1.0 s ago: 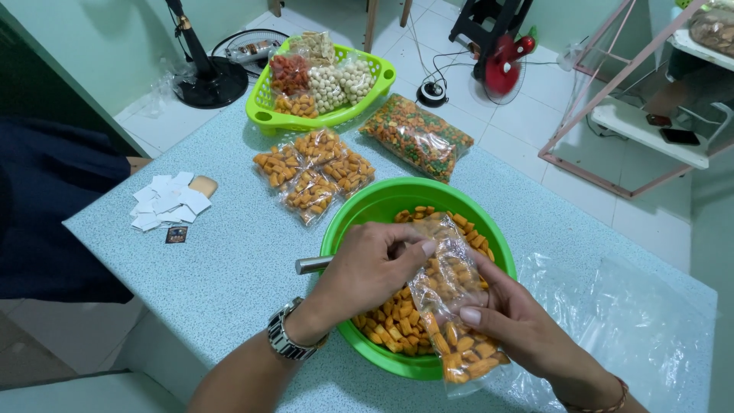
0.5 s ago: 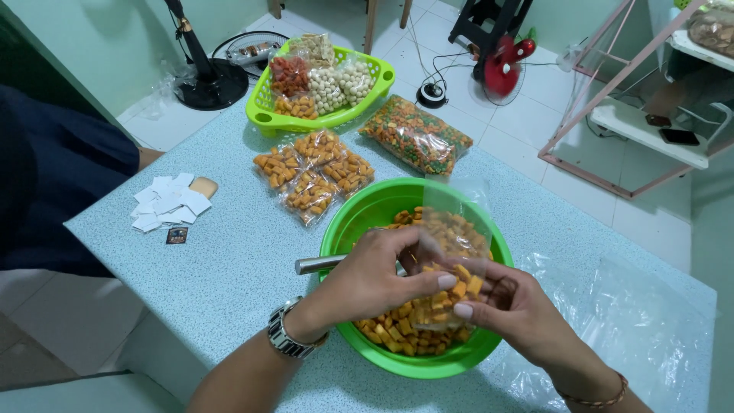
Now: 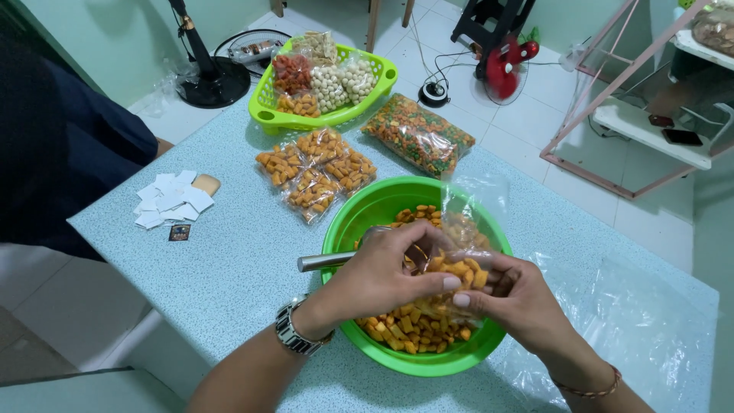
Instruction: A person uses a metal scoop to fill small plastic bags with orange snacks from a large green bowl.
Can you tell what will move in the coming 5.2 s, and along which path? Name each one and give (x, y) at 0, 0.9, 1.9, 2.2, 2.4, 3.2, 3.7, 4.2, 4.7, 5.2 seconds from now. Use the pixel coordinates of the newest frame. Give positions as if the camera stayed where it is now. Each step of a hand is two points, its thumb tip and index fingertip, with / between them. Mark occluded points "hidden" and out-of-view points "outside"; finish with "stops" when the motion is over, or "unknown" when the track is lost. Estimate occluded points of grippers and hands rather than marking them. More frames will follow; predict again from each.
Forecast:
small clear bag of orange snacks: (459, 281) (462, 288) (448, 293) (456, 295) (460, 294) (455, 275) (477, 275) (553, 267) (487, 152) (340, 168)
left hand: (458, 285)/(453, 256) (460, 281)/(458, 238) (454, 282)/(446, 260) (460, 273)/(450, 265) (454, 265)/(457, 256) (448, 256)/(463, 255) (452, 288)/(477, 251) (463, 290)/(466, 234) (472, 359)/(488, 346) (480, 377)/(490, 360)
right hand: (456, 298)/(450, 261) (472, 284)/(454, 256) (466, 286)/(458, 253) (462, 284)/(452, 252) (467, 280)/(453, 252) (476, 275)/(457, 270) (485, 294)/(474, 247) (559, 298)/(558, 244) (493, 184)/(495, 133) (387, 148)/(335, 142)

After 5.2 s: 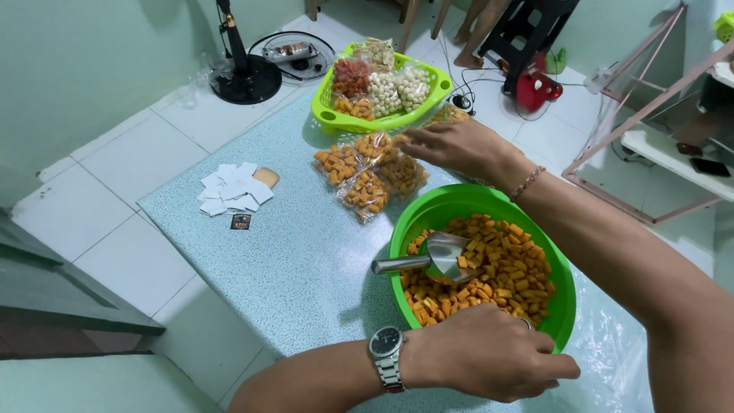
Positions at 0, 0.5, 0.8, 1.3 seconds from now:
left hand: (554, 382)/(562, 367) (554, 383)/(559, 365) (553, 383)/(555, 366) (546, 341)/(536, 335)
right hand: (444, 156)/(397, 147) (429, 168)/(392, 157) (427, 181)/(400, 145) (508, 155)/(493, 126)

